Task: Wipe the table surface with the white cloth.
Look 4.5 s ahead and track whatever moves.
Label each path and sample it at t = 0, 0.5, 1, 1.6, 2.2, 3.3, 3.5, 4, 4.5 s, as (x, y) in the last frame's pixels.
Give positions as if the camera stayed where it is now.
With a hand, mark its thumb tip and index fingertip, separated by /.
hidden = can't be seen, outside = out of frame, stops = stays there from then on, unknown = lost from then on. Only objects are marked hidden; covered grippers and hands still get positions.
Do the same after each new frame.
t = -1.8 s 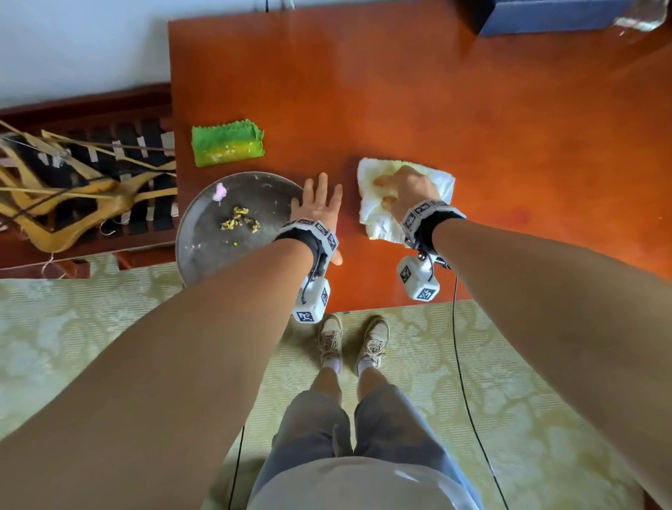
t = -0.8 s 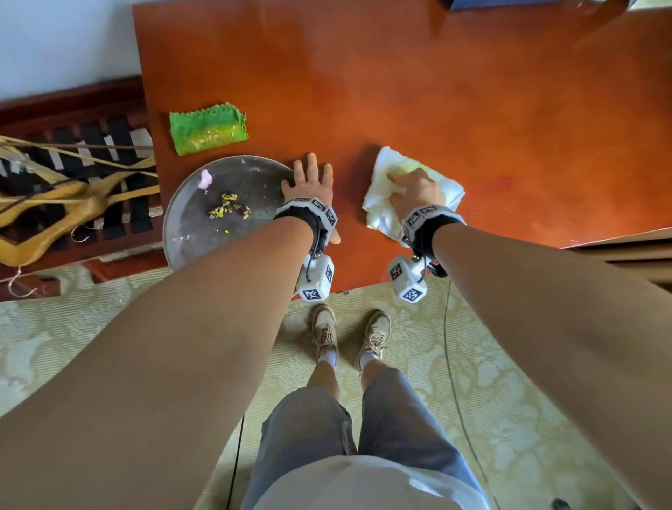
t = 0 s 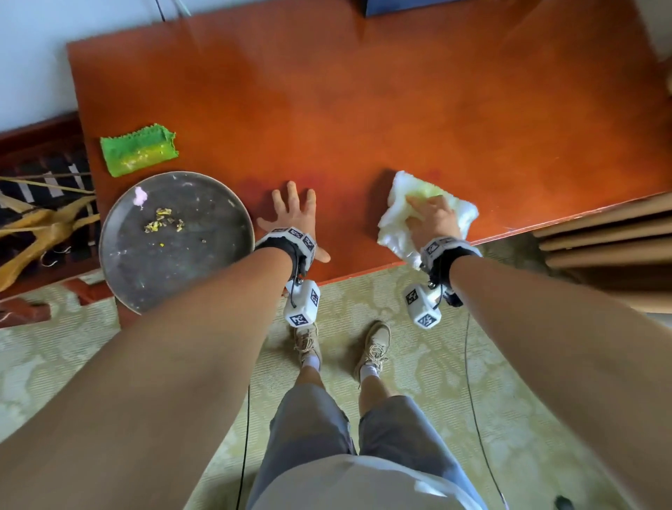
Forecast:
white cloth with yellow stains: (422, 217) (391, 182) (407, 210) (386, 215) (498, 198) (518, 205) (521, 196) (448, 194) (443, 161)
left hand: (328, 264)/(309, 194) (330, 264)/(309, 193) (331, 263)/(309, 191) (350, 251)/(324, 186) (400, 246)/(376, 180) (399, 246)/(377, 175) (399, 246)/(377, 176) (398, 241)/(376, 175) (369, 175)/(349, 111)
right hand: (414, 221)/(406, 201) (398, 191)/(381, 163) (401, 205)/(389, 192) (371, 215)/(360, 202) (493, 194)/(485, 181) (515, 205)/(503, 188) (520, 199)/(510, 178) (447, 196)/(426, 178) (436, 160)/(421, 145)

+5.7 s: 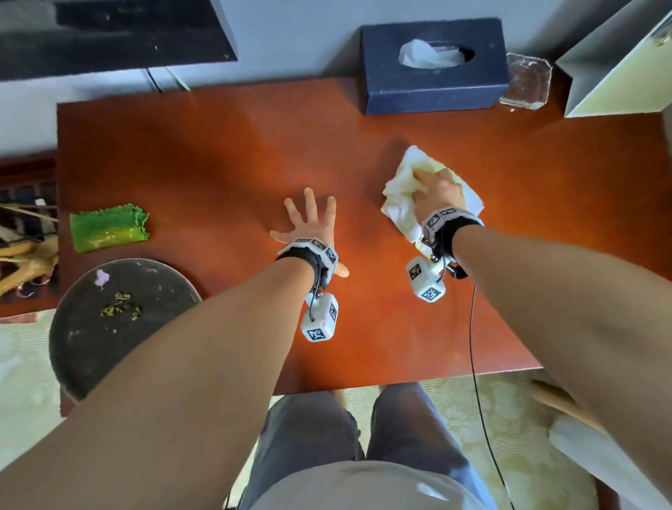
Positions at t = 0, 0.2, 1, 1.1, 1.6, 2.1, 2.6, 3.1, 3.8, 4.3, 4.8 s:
white cloth with yellow stains: (427, 193) (407, 167) (436, 152) (447, 161) (408, 230) (412, 232) (431, 214) (440, 230) (486, 160) (435, 167) (492, 206)
left hand: (349, 279)/(331, 202) (348, 276)/(329, 201) (345, 277)/(328, 201) (344, 277)/(329, 201) (335, 251)/(326, 202) (383, 240)/(390, 207) (411, 220)/(402, 197) (410, 228)/(401, 220) (411, 222)/(399, 154) (412, 221)/(395, 155) (448, 226)/(444, 161)
right hand: (426, 193)/(416, 171) (406, 168)/(398, 148) (433, 167)/(418, 133) (447, 175)/(429, 145) (399, 221)/(394, 205) (417, 249)/(418, 209) (452, 202)/(451, 184) (423, 246)/(428, 209) (484, 162)/(478, 138) (429, 170)/(429, 151) (502, 206)/(493, 187)

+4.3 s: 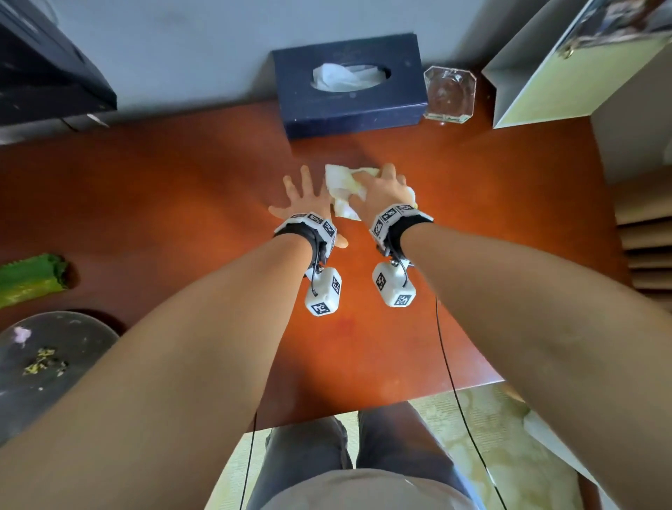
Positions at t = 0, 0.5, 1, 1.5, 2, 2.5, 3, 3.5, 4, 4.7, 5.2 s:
white cloth with yellow stains: (363, 192) (425, 227) (475, 152) (427, 214) (452, 195) (433, 233) (428, 318) (393, 244) (415, 317) (459, 386) (444, 303)
left hand: (345, 248)/(325, 180) (381, 251)/(373, 184) (399, 245)/(383, 176) (393, 245)/(377, 191) (395, 251)/(380, 195) (387, 277)/(372, 230) (395, 343)/(374, 262) (394, 340)/(363, 261) (395, 353)/(373, 281) (394, 391)/(395, 306) (401, 388)/(396, 303)
right hand: (356, 196)/(357, 175) (433, 228)/(425, 208) (485, 159)/(481, 143) (431, 213)/(415, 198) (462, 202)/(452, 179) (448, 234)/(433, 213) (438, 317)/(419, 297) (410, 251)/(395, 228) (424, 320)/(409, 299) (465, 391)/(442, 384) (463, 307)/(449, 296)

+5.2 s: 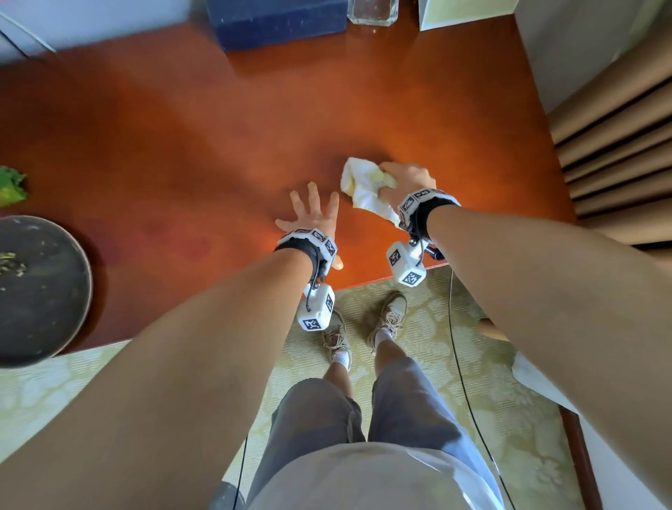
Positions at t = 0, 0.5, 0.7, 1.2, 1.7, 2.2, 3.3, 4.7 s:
white cloth with yellow stains: (375, 189) (414, 225) (475, 193) (425, 174) (458, 213) (525, 206) (553, 157) (447, 103)
left hand: (338, 272)/(332, 197) (380, 252)/(375, 183) (391, 251)/(378, 178) (392, 250)/(374, 177) (410, 252)/(401, 179) (419, 254)/(415, 181) (448, 227)/(420, 157) (415, 152)/(383, 97)
right hand: (391, 189)/(380, 184) (416, 228)/(414, 208) (483, 199)/(492, 184) (438, 179)/(438, 162) (470, 220)/(478, 202) (537, 219)/(544, 209) (564, 172)/(572, 161) (463, 109)/(459, 91)

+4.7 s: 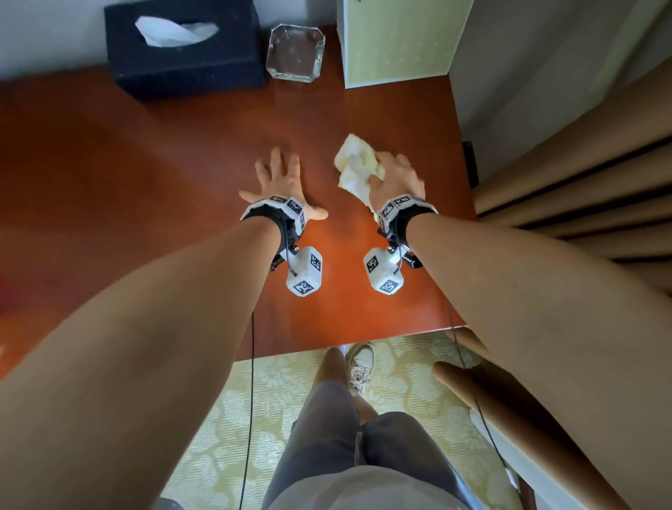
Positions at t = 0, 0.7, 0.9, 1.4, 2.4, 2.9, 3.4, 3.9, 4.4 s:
white cloth with yellow stains: (363, 171) (326, 190) (329, 182) (432, 122) (363, 199) (390, 268) (419, 168) (427, 173) (438, 282)
left hand: (325, 221)/(297, 159) (299, 199)/(282, 142) (309, 197)/(282, 140) (338, 198)/(288, 135) (340, 243)/(325, 178) (362, 287)/(342, 212) (379, 252)/(347, 177) (380, 251)/(349, 177) (376, 285)/(354, 222)
right hand: (378, 179)/(376, 159) (330, 188)/(324, 170) (335, 179)/(329, 161) (429, 135)/(450, 124) (375, 198)/(367, 182) (407, 262)/(391, 247) (441, 158)/(431, 143) (445, 170)/(437, 154) (456, 286)/(447, 270)

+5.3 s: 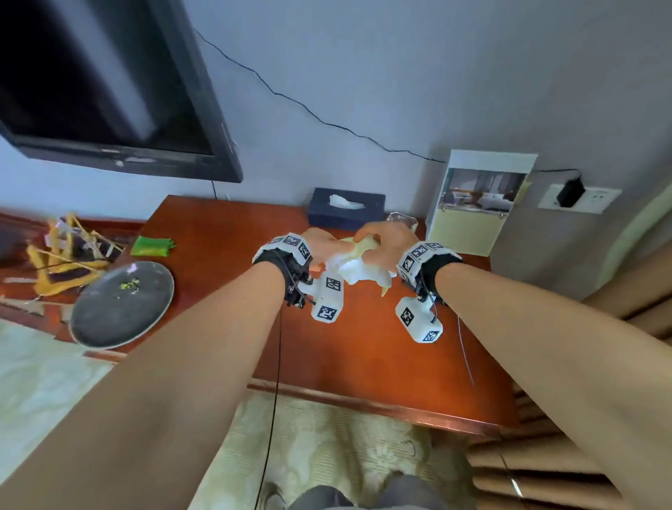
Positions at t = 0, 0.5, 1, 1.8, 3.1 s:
white cloth with yellow stains: (362, 263) (189, 241) (125, 208) (143, 195) (145, 198)
left hand: (365, 247)/(344, 260) (177, 225)/(181, 219) (98, 189)/(110, 184) (119, 180)/(124, 189) (136, 186)/(129, 197)
right hand: (364, 255)/(350, 242) (197, 241)/(194, 214) (124, 210)/(128, 202) (157, 193)/(172, 194) (143, 185)/(157, 184)

